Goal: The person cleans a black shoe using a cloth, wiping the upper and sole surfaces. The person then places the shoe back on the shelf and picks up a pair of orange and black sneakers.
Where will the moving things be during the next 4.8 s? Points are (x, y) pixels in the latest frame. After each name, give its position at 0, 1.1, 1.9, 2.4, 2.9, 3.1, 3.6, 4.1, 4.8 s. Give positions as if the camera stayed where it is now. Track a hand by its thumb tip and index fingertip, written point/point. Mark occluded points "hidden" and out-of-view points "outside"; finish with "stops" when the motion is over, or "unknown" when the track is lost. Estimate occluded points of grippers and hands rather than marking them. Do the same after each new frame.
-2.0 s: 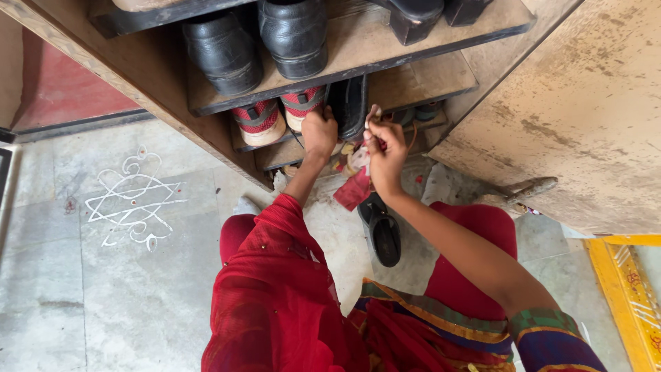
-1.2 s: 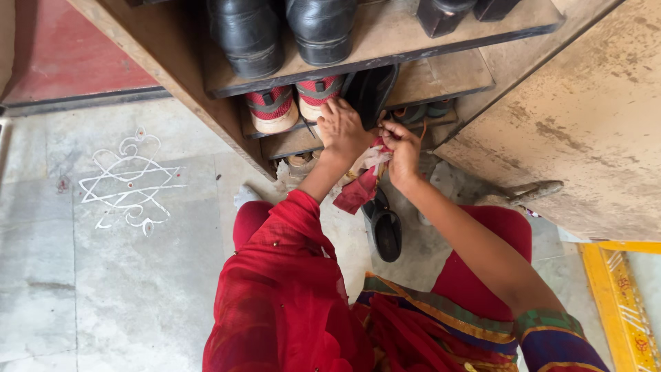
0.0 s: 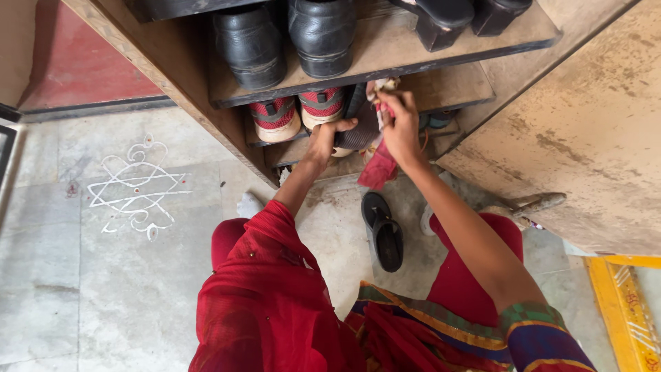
black sandal with gold studs: (357, 112) (356, 116) (360, 105) (371, 95) (381, 86) (385, 82) (382, 107) (374, 107) (376, 105)
red and cream patterned cloth: (380, 145) (374, 165) (374, 153) (383, 162) (392, 170) (395, 174) (397, 151) (377, 173) (370, 185)
left hand: (350, 121)/(349, 124) (353, 131)/(352, 134) (366, 119)/(353, 116) unknown
right hand: (385, 107)/(380, 91) (377, 125)/(369, 117) (385, 118)/(377, 102) unknown

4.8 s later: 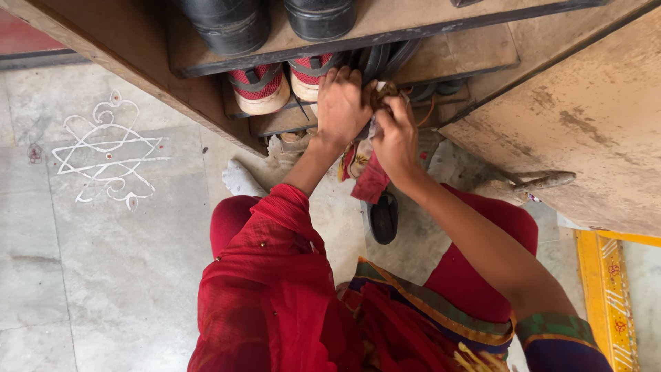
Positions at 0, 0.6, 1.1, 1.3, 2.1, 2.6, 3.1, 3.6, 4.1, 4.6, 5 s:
black sandal with gold studs: (378, 62) (370, 76) (378, 67) (388, 68) (400, 71) (398, 70) (395, 58) (413, 48) (387, 59) (386, 55) (377, 45)
red and cream patterned cloth: (368, 160) (374, 135) (374, 151) (405, 116) (428, 112) (432, 112) (426, 160) (414, 152) (406, 137) (400, 119) (427, 136)
left hand: (372, 82)/(358, 84) (372, 80)/(359, 81) (373, 96)/(364, 91) (382, 109)/(376, 104) (388, 124)/(394, 110) (395, 121)/(398, 107) (412, 83)/(408, 80) (416, 66)/(400, 60) (373, 85)/(356, 91) (382, 79)/(367, 68) (373, 114)/(357, 110)
right hand: (384, 122)/(379, 112) (399, 74)/(393, 60) (398, 96)/(390, 81) (433, 58)/(426, 44) (447, 51)/(444, 38) (449, 52)/(435, 35) (417, 106)/(415, 105) (411, 100)/(406, 96) (405, 64)/(404, 63) (402, 47)/(404, 36) (413, 87)/(423, 67)

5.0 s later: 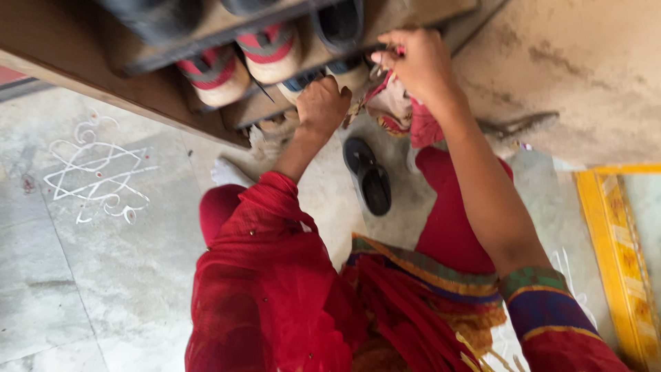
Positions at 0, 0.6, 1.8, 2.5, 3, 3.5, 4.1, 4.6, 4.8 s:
black sandal with gold studs: (368, 176) (368, 176) (368, 166) (356, 91) (368, 109) (361, 109) (334, 89) (338, 102) (350, 96)
red and cream patterned cloth: (401, 106) (431, 132) (417, 123) (433, 122) (418, 96) (406, 104) (374, 124) (373, 143) (374, 143)
left hand: (348, 91)/(332, 90) (360, 178)/(354, 176) (370, 174)/(365, 154) (355, 127)/(349, 100) (358, 100)/(351, 84) (356, 101)/(349, 87) (315, 85)/(307, 77) (323, 102)/(310, 80) (350, 109)/(347, 105)
right hand: (379, 58)/(388, 36) (417, 101)/(426, 60) (405, 99)/(409, 61) (432, 74)/(443, 47) (416, 63)/(417, 37) (402, 45)/(395, 39) (369, 68)/(359, 56) (355, 122)/(352, 101) (361, 111)/(362, 94)

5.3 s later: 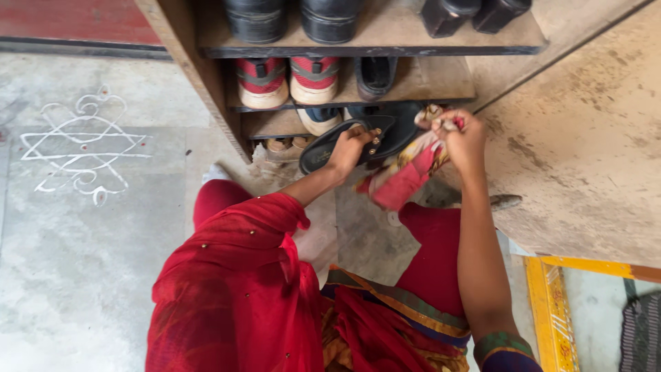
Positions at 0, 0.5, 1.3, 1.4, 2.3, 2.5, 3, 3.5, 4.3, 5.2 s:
red and cream patterned cloth: (408, 167) (388, 153) (374, 146) (381, 157) (383, 162) (378, 160) (370, 169) (383, 177) (406, 186) (377, 167)
left hand: (373, 133)/(376, 140) (373, 133)/(384, 135) (358, 116)/(369, 120) (365, 118)/(373, 125) (378, 144)/(379, 132) (379, 145)/(380, 131) (380, 148)/(382, 133) (381, 157)/(389, 140) (391, 171)/(395, 157) (375, 145)/(374, 129)
right hand: (427, 128)/(428, 120) (396, 122)/(400, 111) (377, 138)/(377, 129) (393, 127)/(393, 118) (394, 119)/(396, 109) (388, 121)/(389, 112) (386, 125)/(387, 115) (390, 128)/(390, 118) (397, 137)/(392, 127) (383, 122)/(383, 110)

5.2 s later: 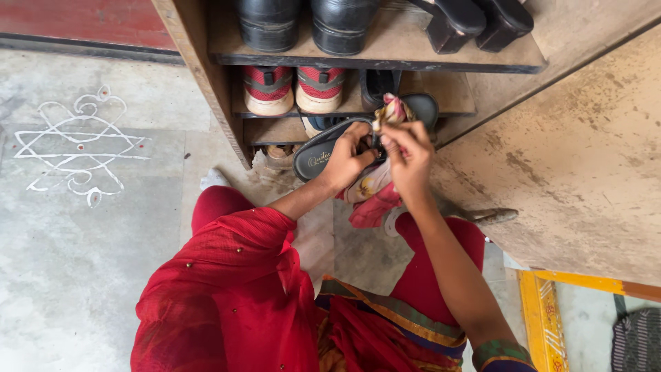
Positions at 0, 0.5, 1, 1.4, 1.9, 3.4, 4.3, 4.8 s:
black sandal with gold studs: (365, 138) (363, 137) (362, 133) (363, 135) (363, 135) (365, 141) (390, 130) (384, 134)
red and cream patterned cloth: (377, 178) (373, 174) (374, 169) (368, 178) (368, 187) (351, 198) (381, 179) (367, 198)
left hand: (375, 156)/(375, 140) (368, 154)/(372, 138) (363, 146)/(372, 130) (361, 145)/(367, 133) (356, 143)/(365, 130) (359, 137)/(359, 139) (381, 153)/(385, 139) (370, 142)/(374, 132)
right hand: (386, 133)/(387, 122) (380, 133)/(382, 123) (383, 139)/(377, 127) (377, 137)/(378, 129) (378, 138)/(382, 136) (373, 142)/(376, 139) (412, 128)/(410, 122) (382, 146)/(383, 141)

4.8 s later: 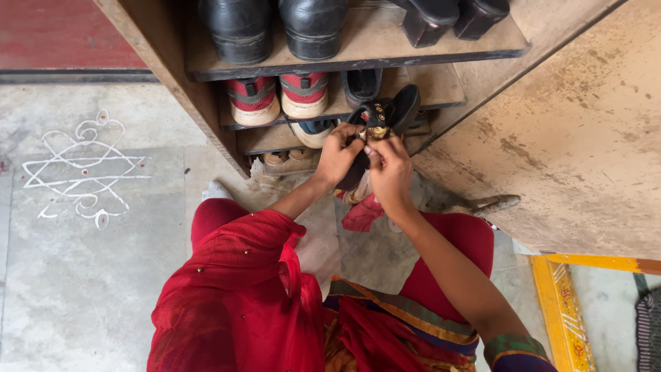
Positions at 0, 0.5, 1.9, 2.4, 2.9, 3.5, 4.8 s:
black sandal with gold studs: (374, 132) (372, 133) (373, 135) (372, 139) (370, 144) (373, 138) (358, 151)
red and cream patterned cloth: (362, 198) (358, 202) (362, 166) (357, 199) (359, 189) (386, 180) (391, 133)
left hand: (361, 142)/(364, 131) (362, 140)/(369, 132) (361, 136)/(370, 128) (362, 138)/(371, 122) (364, 145)/(371, 130) (359, 159)/(369, 138) (358, 140)/(366, 118)
right hand: (371, 145)/(372, 139) (368, 150)/(373, 150) (361, 172)/(361, 170) (370, 155)/(376, 151) (373, 143)/(376, 137) (409, 121)/(417, 127) (392, 131)/(402, 120)

